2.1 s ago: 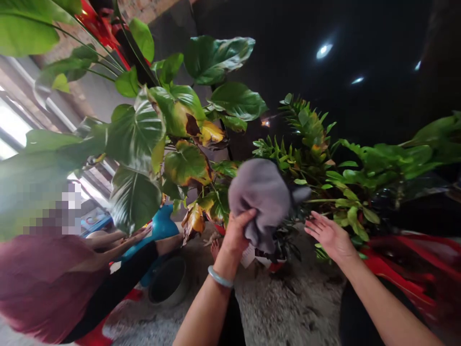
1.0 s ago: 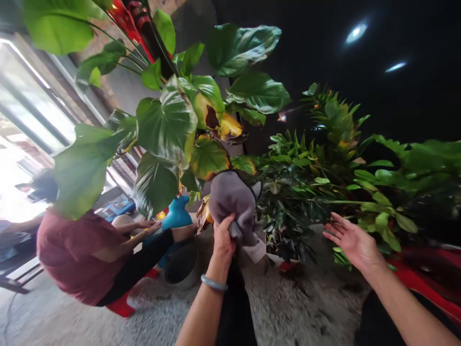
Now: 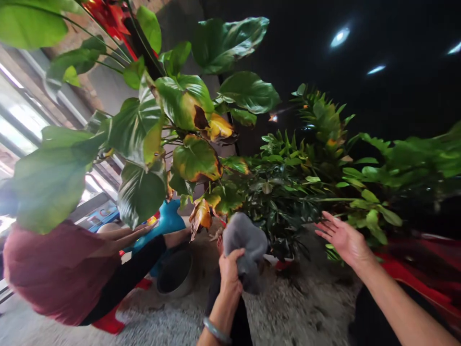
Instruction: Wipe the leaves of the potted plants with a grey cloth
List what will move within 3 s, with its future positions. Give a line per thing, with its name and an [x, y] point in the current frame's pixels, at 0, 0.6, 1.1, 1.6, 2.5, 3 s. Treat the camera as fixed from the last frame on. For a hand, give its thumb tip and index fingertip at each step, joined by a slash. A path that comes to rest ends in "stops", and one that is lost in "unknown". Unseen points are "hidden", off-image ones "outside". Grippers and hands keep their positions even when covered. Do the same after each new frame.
grey cloth with yellow underside: [240, 233] [253, 245] [269, 268] [286, 292] [295, 201] [300, 196]

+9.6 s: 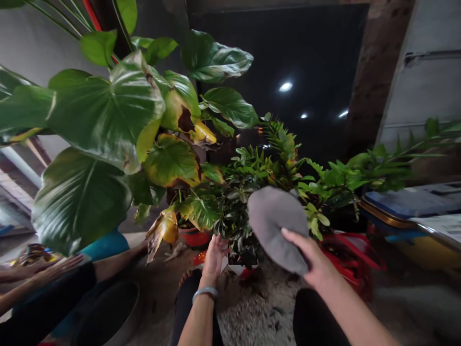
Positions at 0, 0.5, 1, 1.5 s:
grey cloth with yellow underside: [278, 226] [298, 229] [305, 232] [297, 252]
left hand: [215, 233]/[222, 234] [224, 234]/[222, 236] [223, 239]/[220, 236] [216, 238]/[217, 237]
right hand: [280, 232]/[277, 225] [301, 229]/[296, 225] [305, 227]/[306, 238] [296, 249]/[300, 263]

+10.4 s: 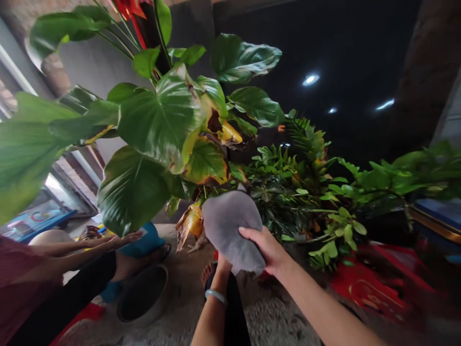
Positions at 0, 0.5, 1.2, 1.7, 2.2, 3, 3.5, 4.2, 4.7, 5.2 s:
grey cloth with yellow underside: [233, 228] [248, 237] [275, 277] [309, 272] [301, 277] [328, 216] [322, 241] [311, 280] [317, 269] [312, 264]
right hand: [238, 231]/[235, 228] [253, 248]/[250, 244] [278, 270]/[275, 271] [309, 255]/[318, 267] [302, 264]/[306, 267] [318, 226]/[318, 222] unknown

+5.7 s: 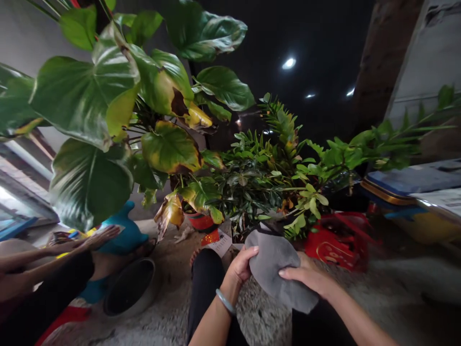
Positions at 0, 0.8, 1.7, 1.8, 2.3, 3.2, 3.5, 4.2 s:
grey cloth with yellow underside: [277, 268] [279, 257] [276, 265] [277, 266] [292, 202] [310, 191] [279, 254] [301, 198]
left hand: [256, 245]/[260, 242] [247, 233]/[256, 237] [250, 234]/[265, 240] [252, 235]/[269, 241] [234, 225]/[237, 228] [245, 232]/[242, 223] [243, 233]/[242, 225] [244, 234]/[243, 227]
right hand: [283, 269]/[278, 261] [312, 258]/[299, 259] [283, 274]/[280, 268] [282, 275]/[279, 269] [298, 210]/[297, 208] [314, 204]/[313, 201] [287, 240]/[289, 242] [303, 208]/[306, 201]

